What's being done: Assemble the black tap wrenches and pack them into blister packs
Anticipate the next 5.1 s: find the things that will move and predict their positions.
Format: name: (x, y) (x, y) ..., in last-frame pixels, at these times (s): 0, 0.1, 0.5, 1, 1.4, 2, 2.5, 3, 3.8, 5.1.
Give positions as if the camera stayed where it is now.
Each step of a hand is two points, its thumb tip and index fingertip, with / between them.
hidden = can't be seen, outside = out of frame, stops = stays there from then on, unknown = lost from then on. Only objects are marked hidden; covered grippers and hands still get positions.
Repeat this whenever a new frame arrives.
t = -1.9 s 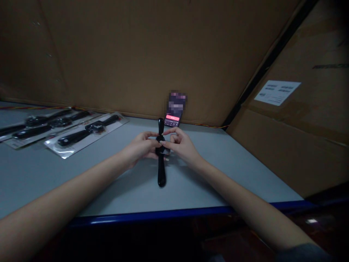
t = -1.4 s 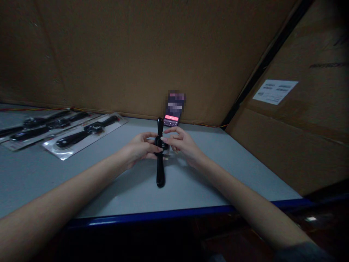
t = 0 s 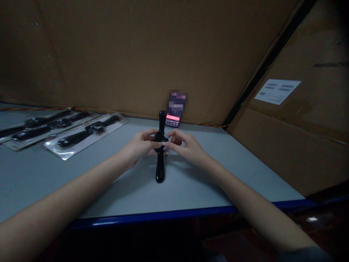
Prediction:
small silver thumb screw: hidden hidden hidden hidden hidden hidden hidden hidden (168, 154) (163, 144)
left hand: (165, 145)/(165, 133) (166, 145)/(165, 133) (167, 146)/(167, 134) (168, 146)/(169, 135) (168, 145)/(168, 132) (168, 148)/(169, 136) (168, 148)/(169, 136) (169, 147)/(169, 135) (162, 146)/(163, 139) (164, 148)/(167, 140)
right hand: (165, 144)/(167, 141) (165, 145)/(168, 141) (170, 138)/(175, 147) (170, 135)/(173, 144) (170, 135)/(175, 146) (165, 141)/(173, 146) (168, 139)/(173, 147) (169, 139)/(174, 146) (169, 153)/(168, 146) (164, 140)/(167, 142)

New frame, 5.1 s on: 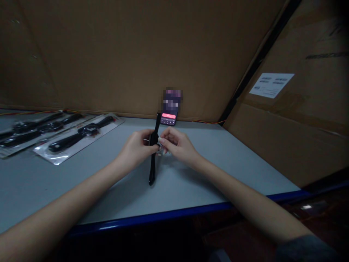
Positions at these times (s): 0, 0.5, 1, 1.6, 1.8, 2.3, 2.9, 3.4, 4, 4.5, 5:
right hand: (160, 140)/(163, 142) (161, 143)/(155, 144) (161, 146)/(156, 141) (160, 145)/(159, 147) (160, 144)/(159, 145) (160, 142)/(160, 140) (162, 142)/(155, 137) (161, 146)/(156, 143) (163, 141)/(162, 141) (166, 142)/(159, 142) (163, 144)/(166, 145)

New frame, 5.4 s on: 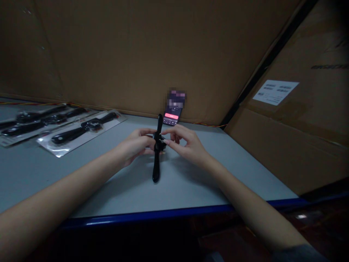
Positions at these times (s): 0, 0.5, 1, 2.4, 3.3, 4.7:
right hand: (166, 142)/(163, 137) (161, 149)/(161, 132) (165, 152)/(165, 136) (166, 147)/(165, 141) (166, 146)/(158, 139) (168, 140)/(161, 139)

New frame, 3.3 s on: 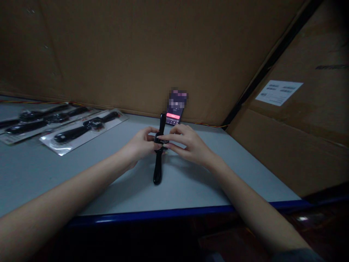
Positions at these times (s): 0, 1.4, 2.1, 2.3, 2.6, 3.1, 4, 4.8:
right hand: (168, 145)/(160, 139) (169, 140)/(163, 139) (169, 141)/(164, 141) (168, 141)/(167, 144) (168, 143)/(163, 145) (167, 145)/(166, 148) (167, 139)/(173, 145) (165, 149)/(165, 135)

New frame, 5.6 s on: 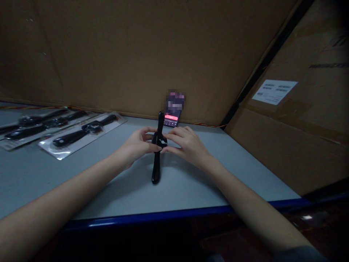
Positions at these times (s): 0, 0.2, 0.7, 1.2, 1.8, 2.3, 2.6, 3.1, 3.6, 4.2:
black two-handled tap wrench: (159, 141) (159, 141) (160, 150) (161, 147) (159, 140) (163, 131) (163, 129) (161, 137) (162, 140) (163, 147)
left hand: (164, 150)/(162, 132) (163, 149)/(162, 132) (163, 156)/(164, 140) (164, 159)/(172, 141) (155, 153)/(168, 133) (156, 143)/(157, 128) (154, 138)/(152, 137) (155, 142)/(152, 147) (152, 139)/(158, 134) (156, 148)/(160, 147)
right hand: (163, 152)/(162, 138) (164, 152)/(162, 137) (166, 155)/(161, 149) (164, 155)/(166, 148) (172, 135)/(180, 115) (182, 123)/(189, 122) (184, 121)/(192, 125) (175, 138)/(178, 141) (168, 150)/(167, 140) (164, 149)/(169, 156)

